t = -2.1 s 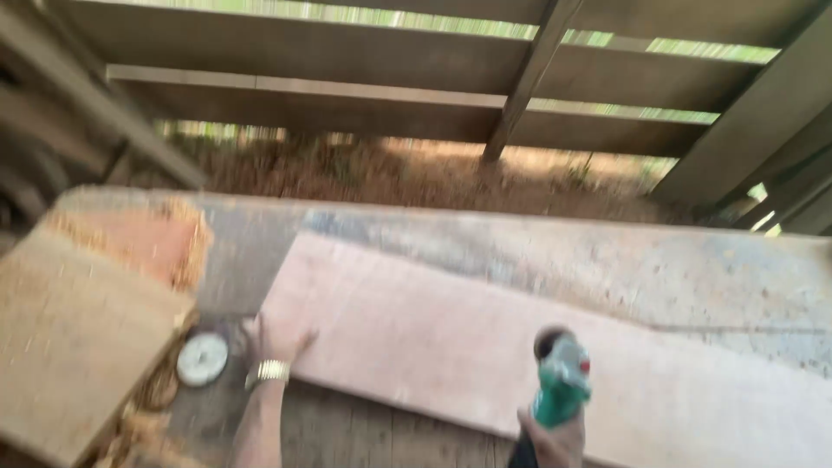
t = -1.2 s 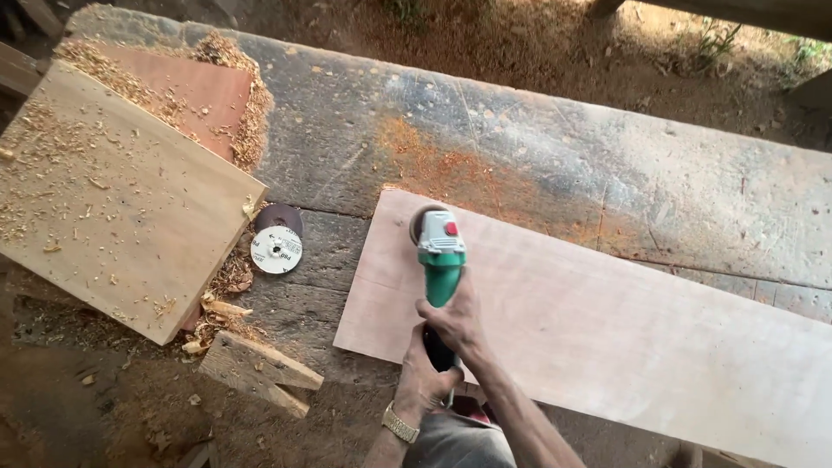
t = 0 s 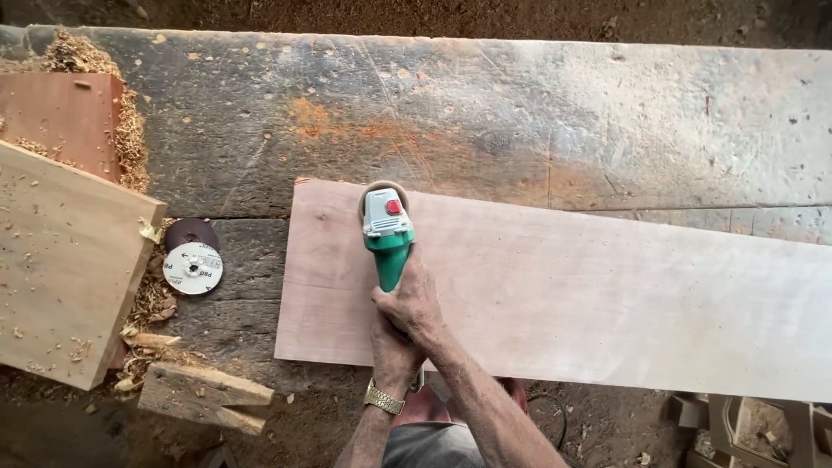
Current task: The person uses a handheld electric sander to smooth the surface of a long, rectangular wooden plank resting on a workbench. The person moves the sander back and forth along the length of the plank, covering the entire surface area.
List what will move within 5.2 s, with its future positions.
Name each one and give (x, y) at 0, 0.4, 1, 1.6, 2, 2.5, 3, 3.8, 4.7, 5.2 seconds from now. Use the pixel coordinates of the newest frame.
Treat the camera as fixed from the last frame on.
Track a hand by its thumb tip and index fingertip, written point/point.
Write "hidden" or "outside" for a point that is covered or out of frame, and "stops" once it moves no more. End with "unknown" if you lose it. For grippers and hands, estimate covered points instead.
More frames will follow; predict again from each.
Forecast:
green electric sander: (389, 244) (428, 241) (497, 241) (594, 252) (562, 240) (489, 239) (424, 241) (308, 255) (385, 270) (463, 271)
left hand: (440, 325)/(399, 297) (474, 325)/(432, 290) (533, 316)/(500, 281) (591, 331)/(560, 303) (577, 322)/(539, 296) (524, 314)/(479, 286) (469, 317)/(425, 288) (377, 323)/(341, 302) (437, 350)/(398, 321) (508, 352)/(462, 317)
right hand: (379, 287)/(404, 255) (418, 283)/(443, 252) (480, 277)/(505, 249) (564, 277)/(602, 256) (537, 271)/(568, 243) (472, 273)/(498, 238) (412, 281)/(439, 239) (309, 297)/(323, 249) (380, 313)/(400, 281) (459, 308)/(478, 282)

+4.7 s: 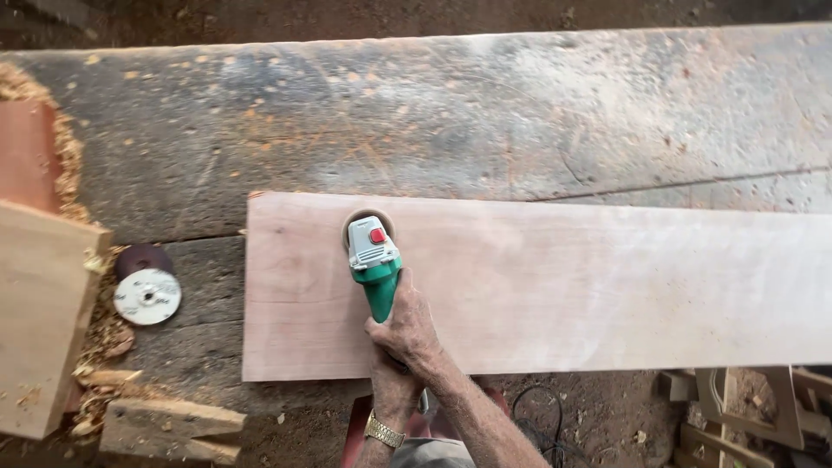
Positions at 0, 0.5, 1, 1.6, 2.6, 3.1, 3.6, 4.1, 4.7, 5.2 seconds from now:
green electric sander: (376, 270) (457, 265) (534, 259) (623, 273) (511, 285) (453, 281) (360, 277) (271, 277) (272, 292) (363, 296)
left hand: (435, 350)/(393, 323) (509, 347)/(460, 313) (580, 339)/(531, 307) (631, 350)/(596, 320) (544, 364)/(497, 329) (482, 366)/(441, 329) (402, 358)/(366, 329) (335, 358)/(297, 328) (341, 371)/(302, 339) (418, 379)/(374, 346)
right hand: (373, 316)/(392, 281) (456, 305)/(474, 276) (521, 298)/(538, 270) (598, 300)/(629, 276) (494, 320)/(519, 288) (434, 322)/(462, 286) (348, 321)/(373, 284) (269, 324)/(292, 285) (275, 343)/(293, 303) (359, 343)/(380, 308)

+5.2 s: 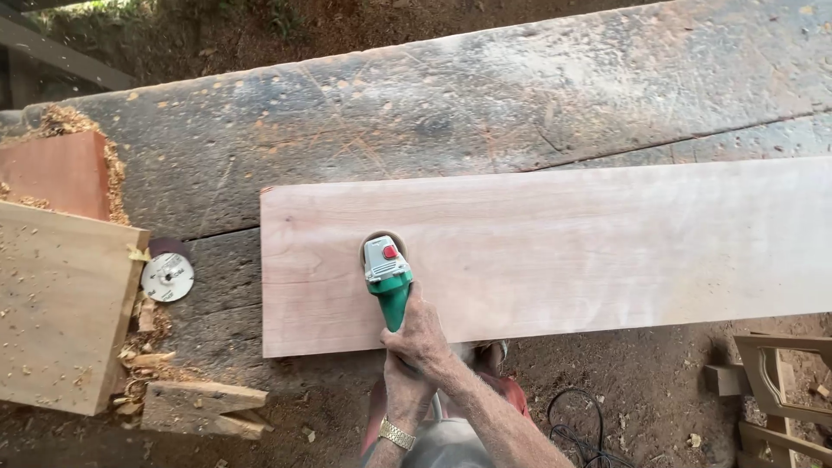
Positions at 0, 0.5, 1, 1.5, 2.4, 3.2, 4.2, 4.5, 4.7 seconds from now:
green electric sander: (390, 282) (467, 273) (552, 266) (660, 272) (537, 272) (447, 286) (357, 290) (323, 289) (295, 297)
left hand: (451, 361)/(407, 333) (524, 353)/(478, 321) (603, 345)/(554, 312) (681, 354)/(636, 320) (574, 355)/(528, 324) (479, 367)/(442, 335) (396, 366)/(365, 337) (374, 363)/(347, 340) (357, 362)/(330, 346)
right hand: (389, 326)/(407, 293) (464, 318)/(482, 288) (542, 306)/(559, 278) (635, 307)/(663, 283) (520, 310)/(545, 279) (430, 325)/(457, 292) (350, 330)/(373, 298) (321, 334)/(339, 296) (292, 342)/(306, 298)

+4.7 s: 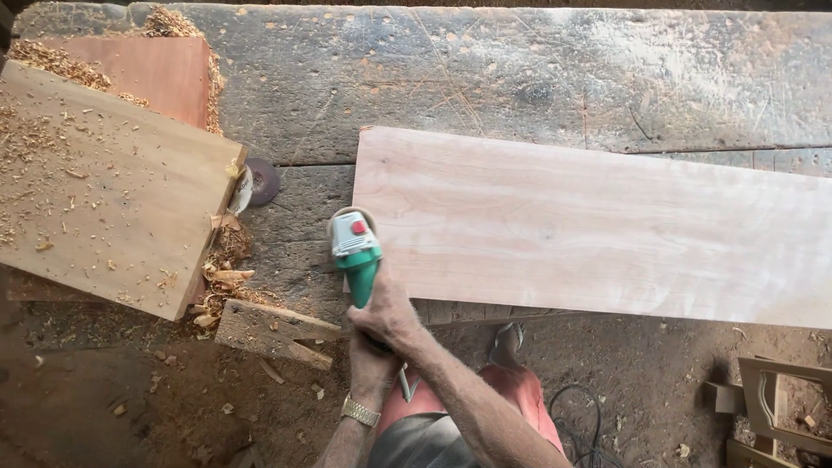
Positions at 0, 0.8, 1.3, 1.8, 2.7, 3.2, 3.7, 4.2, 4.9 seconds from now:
green electric sander: (359, 259) (460, 272) (547, 279) (643, 300) (656, 330) (606, 326) (578, 327) (527, 321) (456, 311)
left hand: (412, 336)/(380, 316) (502, 359)/(465, 324) (580, 367)/(546, 328) (666, 388)/(630, 342) (660, 417)/(622, 378) (626, 412)/(584, 367) (592, 416)/(554, 371) (540, 414)/(505, 371) (482, 400)/(447, 360)
right hand: (358, 304)/(376, 261) (451, 316)/(474, 289) (542, 319)/(561, 293) (619, 333)/(643, 315) (628, 354)/(660, 343) (581, 355)/(610, 339) (550, 355)/(582, 341) (501, 353)/(532, 334) (438, 349)/(467, 329)

